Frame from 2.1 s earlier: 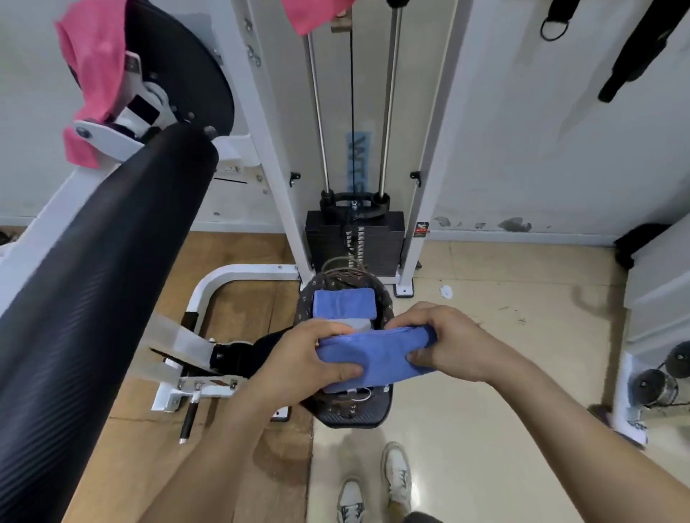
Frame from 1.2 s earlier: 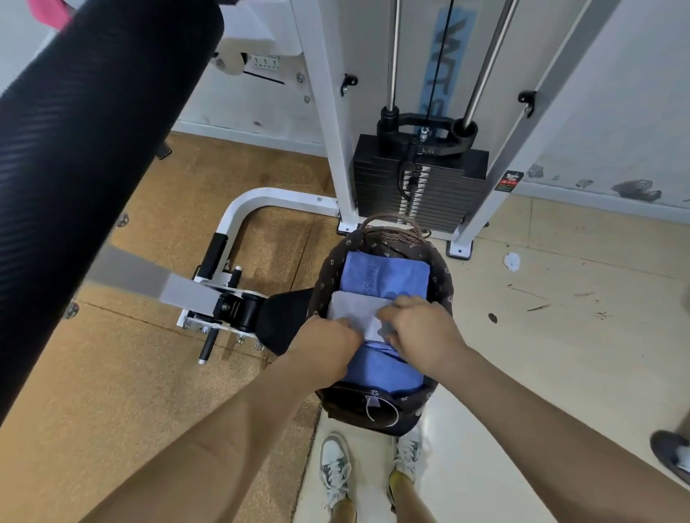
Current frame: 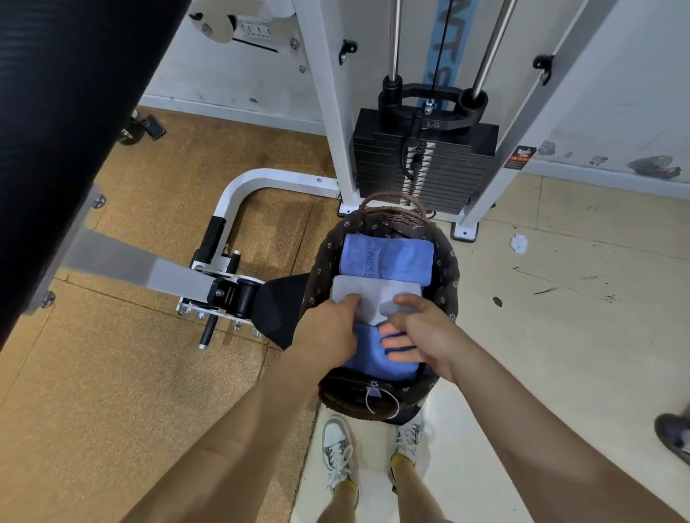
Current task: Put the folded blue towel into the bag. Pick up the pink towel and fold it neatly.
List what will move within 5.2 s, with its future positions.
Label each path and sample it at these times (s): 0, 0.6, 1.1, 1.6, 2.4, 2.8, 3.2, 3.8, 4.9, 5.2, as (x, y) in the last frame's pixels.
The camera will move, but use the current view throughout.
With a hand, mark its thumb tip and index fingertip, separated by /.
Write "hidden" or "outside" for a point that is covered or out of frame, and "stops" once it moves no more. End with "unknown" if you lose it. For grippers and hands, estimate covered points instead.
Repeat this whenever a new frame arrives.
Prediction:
folded blue towel: (375, 352) (387, 354) (364, 371) stops
left hand: (348, 327)/(356, 294) (366, 328)/(366, 299) (344, 249)/(399, 247) unknown
right hand: (385, 320)/(385, 300) (398, 299)/(396, 292) (577, 252)/(559, 219) unknown

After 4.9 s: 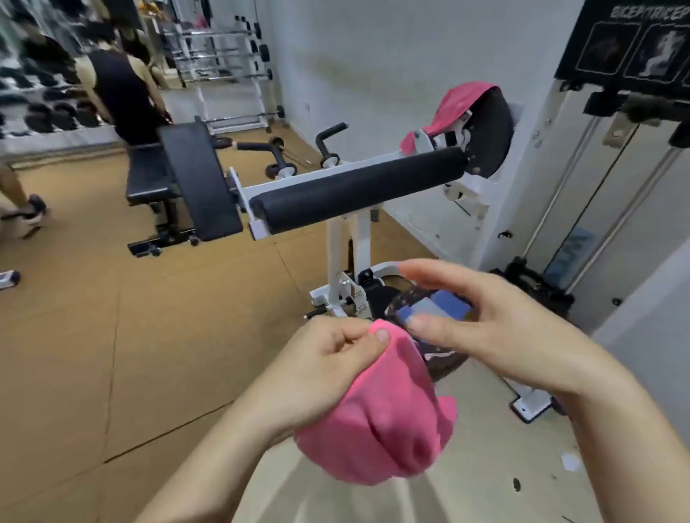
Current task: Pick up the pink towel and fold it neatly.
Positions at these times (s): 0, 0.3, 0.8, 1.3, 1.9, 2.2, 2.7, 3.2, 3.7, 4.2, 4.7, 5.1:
pink towel: (379, 415) (128, 457) (87, 335) (143, 222) (140, 155) (208, 144) (253, 122) (293, 152) (307, 164) (327, 188) (332, 175) (322, 171)
left hand: (390, 324)/(388, 357) (106, 382)/(95, 356) (51, 275)/(41, 270) (76, 193)/(82, 210) (126, 113)/(142, 104) (164, 103)/(175, 115) (236, 68)/(255, 76) (328, 118)/(330, 121) (367, 117)/(374, 123) (391, 152)/(409, 148) (259, 186)/(272, 187) (262, 185)/(264, 185)
right hand: (405, 320)/(392, 260) (94, 371)/(86, 341) (26, 299)/(12, 265) (139, 156)/(145, 169) (138, 105)/(136, 108) (232, 99)/(229, 100) (271, 103)/(267, 99) (281, 117)/(276, 119) (272, 147)/(270, 146) (293, 181)/(297, 187) (285, 182)/(289, 178) (282, 186)/(280, 177)

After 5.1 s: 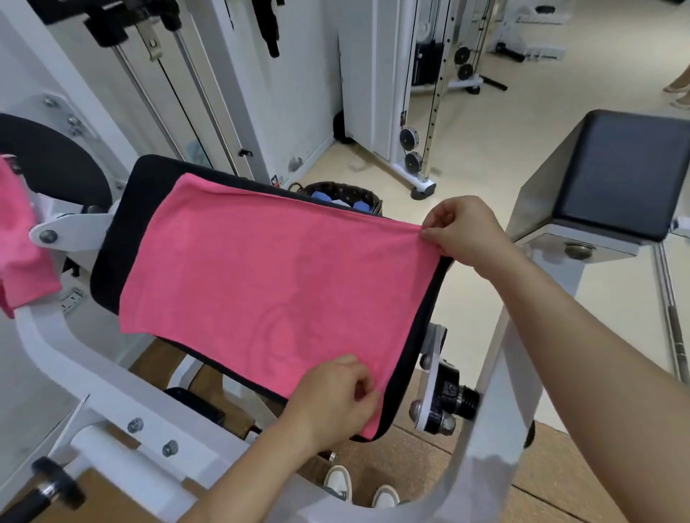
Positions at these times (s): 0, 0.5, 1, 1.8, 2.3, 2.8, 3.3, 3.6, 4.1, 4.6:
pink towel: (286, 291) (285, 292) (279, 298) (247, 275) (246, 286) (230, 259) (221, 263) (222, 259) (210, 256) (243, 279)
left hand: (379, 386)/(369, 393) (390, 398)/(394, 331) (217, 279)/(225, 268) (120, 239)/(115, 234) (150, 255)/(152, 241) (106, 257)/(106, 267) (95, 282)/(86, 281) (92, 278)/(91, 268) (92, 267)/(95, 262) (183, 276)/(170, 242)
right hand: (424, 234)/(423, 232) (440, 234)/(423, 229) (281, 198)/(296, 213) (202, 169)/(190, 168) (172, 181)/(179, 180) (171, 143)/(165, 148) (150, 147)/(151, 151) (152, 148)/(155, 146) (157, 160)/(149, 157) (199, 229)/(189, 212)

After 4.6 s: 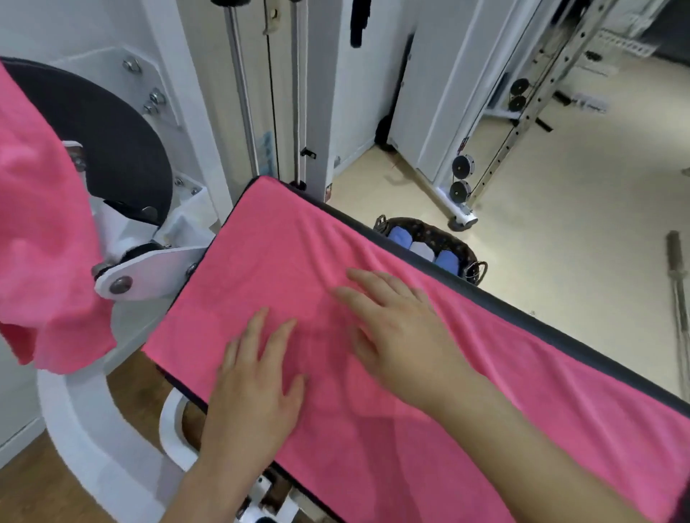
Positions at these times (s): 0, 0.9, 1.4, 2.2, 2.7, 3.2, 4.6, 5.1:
pink towel: (394, 399) (426, 400) (429, 407) (415, 406) (391, 390) (321, 354) (297, 329) (277, 352)
left hand: (308, 378)/(294, 323) outside outside outside (432, 522)/(412, 496) (233, 436)/(235, 407) (151, 349)/(149, 338) (72, 395)/(69, 394)
right hand: (362, 331)/(341, 295) (657, 392)/(657, 389) outside/(664, 486) (645, 399)/(605, 393) (522, 292)/(516, 293) (328, 190)/(330, 199) (275, 179)/(257, 178) (371, 196)/(344, 195)

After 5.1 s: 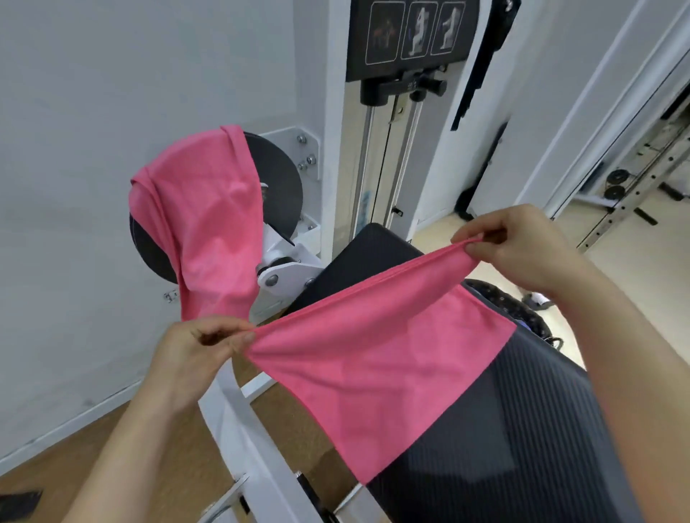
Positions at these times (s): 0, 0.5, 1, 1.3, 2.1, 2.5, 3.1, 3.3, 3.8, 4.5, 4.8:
pink towel: (383, 345) (526, 465) (468, 418) (466, 401) (469, 395) (462, 393) (462, 395) (457, 393) (490, 377) (489, 360) (489, 359)
left hand: (253, 336)/(259, 332) (319, 217)/(330, 208) (422, 268)/(435, 263) (430, 258)/(436, 252) (329, 402)/(325, 384) (325, 386)/(325, 388) (323, 389)/(343, 389) (310, 408)/(335, 391) (376, 293)/(380, 295) (435, 256)/(428, 255) (436, 252)/(429, 251)
right hand: (471, 248)/(452, 244) outside (617, 412)/(609, 399) (622, 397)/(609, 389) outside outside outside outside (603, 444)/(605, 446) (632, 395)/(620, 384) (637, 407)/(620, 395)

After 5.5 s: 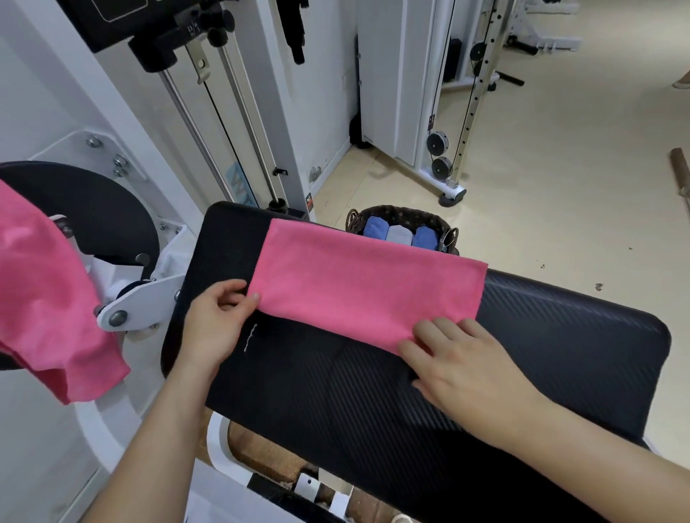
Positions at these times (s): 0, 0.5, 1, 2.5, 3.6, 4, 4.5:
pink towel: (367, 287) (363, 293) (364, 296) (337, 360) (345, 333) (326, 372) (327, 345)
left hand: (258, 291)/(252, 283) (258, 291)/(250, 307) (287, 337)/(290, 318) (288, 418)/(288, 397) (286, 428)/(296, 406) (282, 395)/(290, 393) (287, 302)/(297, 305)
right hand: (423, 382)/(420, 360) (456, 365)/(449, 365) (455, 366)/(445, 339) (350, 344)/(344, 332) (360, 425)/(344, 413) (351, 390)/(339, 377) (368, 296)/(362, 293)

